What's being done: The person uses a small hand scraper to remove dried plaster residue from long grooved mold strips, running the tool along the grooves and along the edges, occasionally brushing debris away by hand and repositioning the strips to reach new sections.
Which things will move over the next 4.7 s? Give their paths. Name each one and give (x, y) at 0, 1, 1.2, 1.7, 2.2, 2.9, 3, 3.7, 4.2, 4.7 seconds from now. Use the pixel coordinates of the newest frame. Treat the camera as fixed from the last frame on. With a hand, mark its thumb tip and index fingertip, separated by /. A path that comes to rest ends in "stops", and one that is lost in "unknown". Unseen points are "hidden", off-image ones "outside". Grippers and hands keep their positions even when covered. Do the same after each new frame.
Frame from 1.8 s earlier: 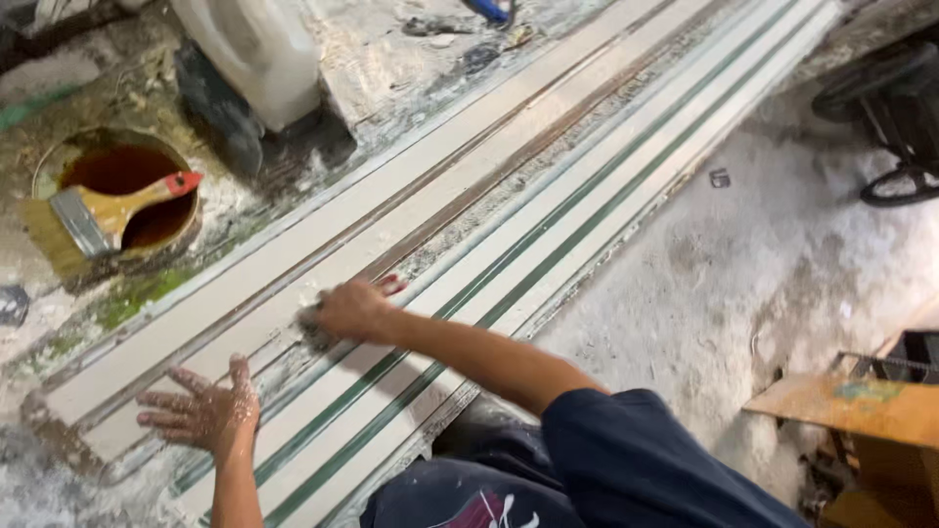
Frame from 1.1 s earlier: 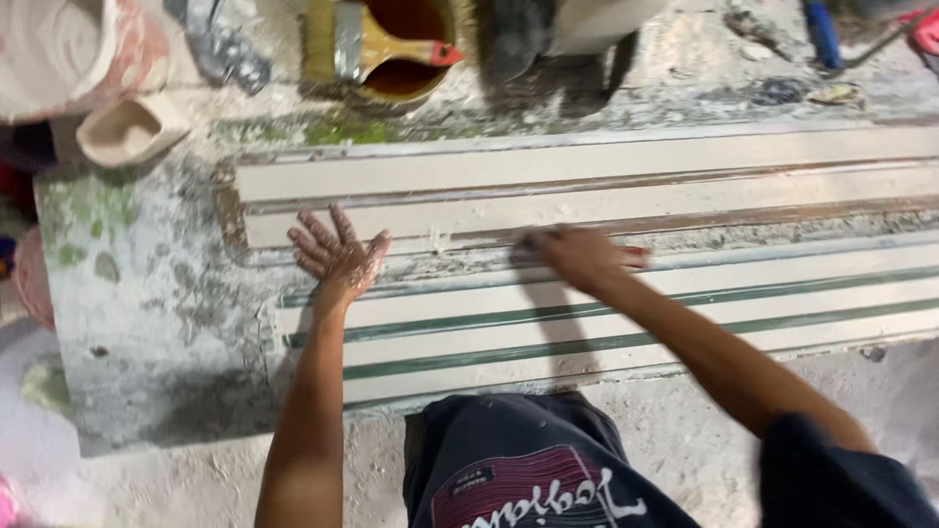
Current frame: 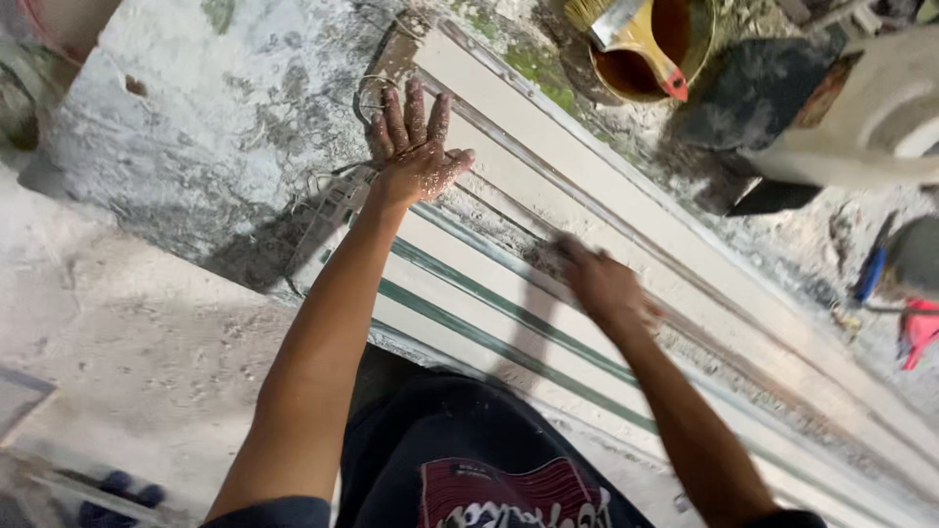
small scraper with red-tipped handle: (602, 282) (605, 285) (531, 211) (503, 191) (495, 184) (541, 237) (500, 207) (477, 193) (448, 177) (439, 175)
left hand: (472, 153)/(441, 93) (466, 127)/(436, 74) (463, 125)/(440, 77) (464, 125)/(445, 78) (456, 127)/(435, 74) (420, 90)/(401, 44) (416, 86)/(403, 46) (407, 84)/(402, 45) (388, 97)/(378, 89) (454, 89)/(440, 94)
right hand: (555, 257)/(553, 228) (559, 263)/(562, 234) (496, 208)/(504, 185) (465, 190)/(473, 167) (453, 179)/(461, 160) (484, 212)/(493, 191) (450, 183)/(456, 166) (415, 159)/(423, 136) (408, 165)/(421, 146) (397, 157)/(412, 141)

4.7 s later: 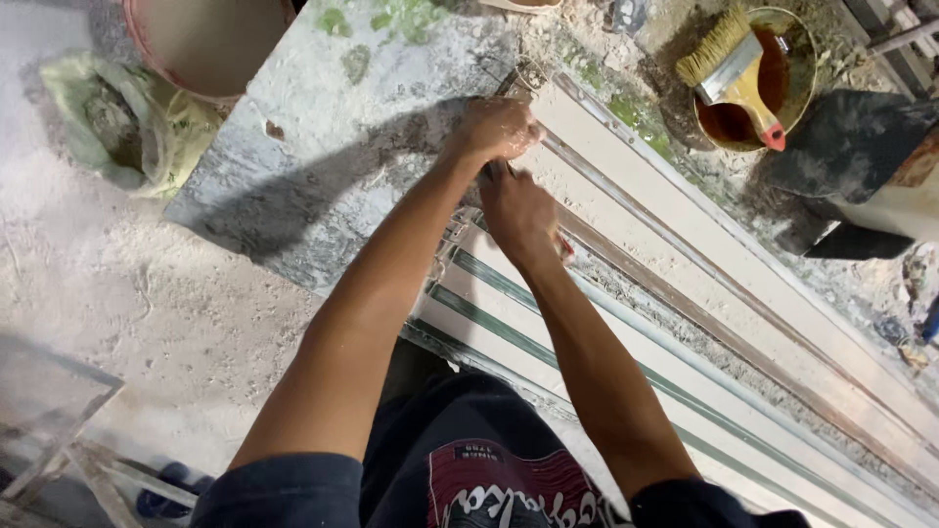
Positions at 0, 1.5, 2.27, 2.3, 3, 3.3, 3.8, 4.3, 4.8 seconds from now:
small scraper with red-tipped handle: (528, 208) (614, 276) (560, 427) (561, 430) outside outside outside outside outside
putty knife with yellow and black handle: (902, 345) (902, 345) (902, 345) (902, 345) (902, 345) (902, 345) (914, 352) (885, 280) (899, 284)
left hand: (549, 129)/(530, 131) (529, 127)/(501, 137) (398, 148)/(371, 162) (389, 153)/(366, 168) (558, 348)/(538, 337) (689, 389)/(689, 368) (864, 345)/(879, 329) (849, 261)/(865, 255) (793, 330)/(806, 298)
right hand: (492, 191)/(502, 175) (591, 262)/(591, 236) (573, 411)/(565, 415) (572, 413)/(565, 418) outside outside/(606, 518) outside outside outside/(863, 520)

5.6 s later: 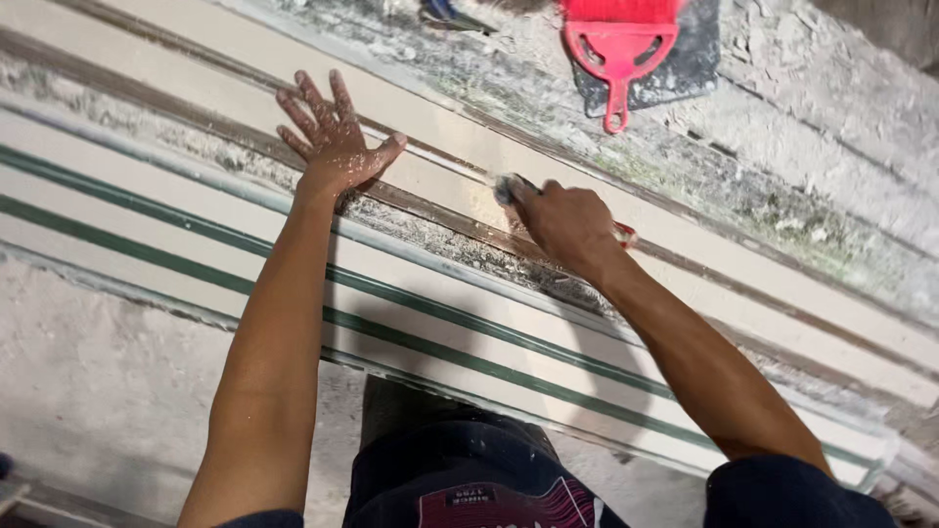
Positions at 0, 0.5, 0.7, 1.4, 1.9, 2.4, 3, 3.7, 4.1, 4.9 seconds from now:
small scraper with red-tipped handle: (562, 213) (520, 190) (603, 234) (534, 191) (492, 176) (467, 169) (480, 162) (564, 154) (508, 122) (470, 100)
left hand: (406, 143)/(330, 72) (411, 136)/(344, 70) (410, 136)/(350, 73) (409, 123)/(370, 73) (249, 52)/(175, 28) (238, 45)/(183, 30) (229, 37)/(171, 26) (243, 18)/outside (243, 18)/outside (254, 25)/(191, 1)
right hand: (535, 217)/(529, 199) (493, 198)/(493, 185) (547, 222)/(540, 198) (483, 186)/(497, 174) (439, 169)/(445, 148) (407, 157)/(437, 148) (438, 156)/(451, 133) (509, 151)/(512, 128) (472, 129)/(472, 111) (403, 95)/(419, 87)

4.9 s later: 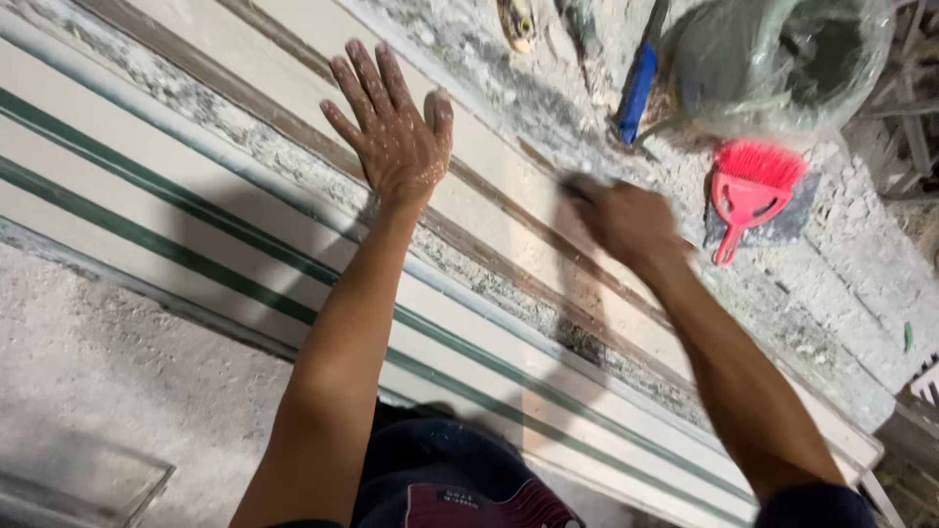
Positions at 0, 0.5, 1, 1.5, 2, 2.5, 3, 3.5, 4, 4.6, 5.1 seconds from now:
small scraper with red-tipped handle: (624, 217) (617, 207) (659, 259) (741, 338) (735, 345) (745, 359) (708, 318) (727, 329) (725, 318) (594, 213) (544, 151)
left hand: (438, 92)/(376, 47) (441, 96)/(382, 48) (435, 96)/(375, 48) (416, 88)/(352, 40) (408, 83)/(342, 34) (401, 78)/(339, 31) (403, 75)/(338, 27) (405, 80)/(339, 29) (415, 82)/(347, 32) (417, 85)/(349, 38) (444, 116)/(395, 68)
right hand: (563, 195)/(566, 182) (562, 187)/(561, 166) (635, 248)/(641, 244) (722, 331)/(726, 307) (700, 332)/(704, 305) (690, 328)/(696, 306) (685, 317)/(687, 292) (676, 306)/(677, 281) (683, 306)/(684, 280) (562, 206)/(562, 193) (502, 145)/(518, 140)

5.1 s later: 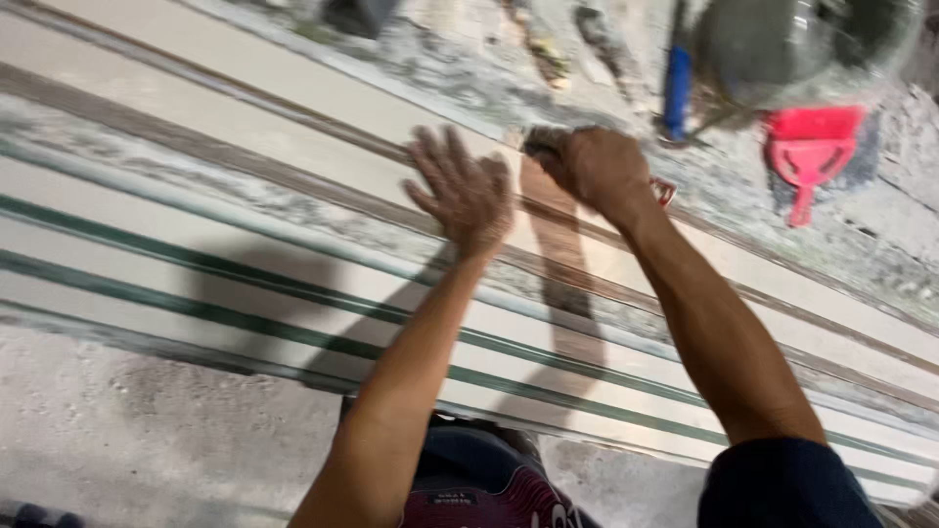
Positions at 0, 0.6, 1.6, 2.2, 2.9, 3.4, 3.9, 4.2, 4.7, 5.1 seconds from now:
small scraper with red-tipped handle: (594, 166) (625, 179) (598, 189) (561, 166) (424, 108) (458, 121) (475, 121) (590, 163) (567, 163) (357, 81)
left hand: (498, 161)/(445, 131) (297, 67)/(220, 44) (342, 83)/(317, 55) (236, 55)/(157, 28) (230, 56)/(158, 25) (230, 55)/(158, 24) (232, 59)/(158, 26) (236, 60)/(161, 30) (238, 64)/(160, 30) (267, 83)/(205, 41)
right hand: (554, 171)/(566, 161) (569, 176)/(571, 154) (528, 178)/(532, 150) (481, 157)/(485, 137) (380, 119)/(388, 106) (418, 134)/(431, 122) (429, 133)/(434, 114) (527, 160)/(528, 147) (494, 155)/(491, 132) (305, 92)/(316, 74)

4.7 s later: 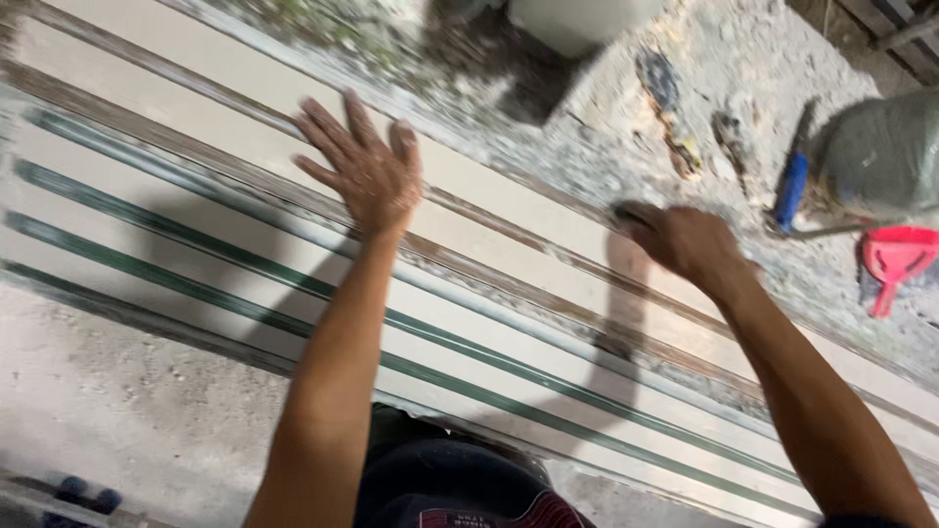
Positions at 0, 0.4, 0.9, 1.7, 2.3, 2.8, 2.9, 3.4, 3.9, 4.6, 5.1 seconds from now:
small scraper with red-tipped handle: (681, 242) (506, 152) (540, 182) (483, 129) (478, 133) (431, 94) (478, 132) (442, 109) (397, 82) (359, 58) (299, 34)
left hand: (405, 128)/(343, 93) (425, 145)/(376, 103) (298, 60)/(290, 40) (315, 18)/(300, 15) outside outside (205, 2)/outside (199, 1)/outside outside outside outside
right hand: (611, 225)/(605, 200) (459, 158)/(463, 138) (495, 179)/(504, 157) (441, 136)/(445, 106) (422, 129)/(431, 105) (371, 93)/(386, 76) (411, 119)/(417, 89) (374, 100)/(381, 75) (315, 74)/(335, 56) (284, 54)/(304, 35) (217, 24)/(243, 12)

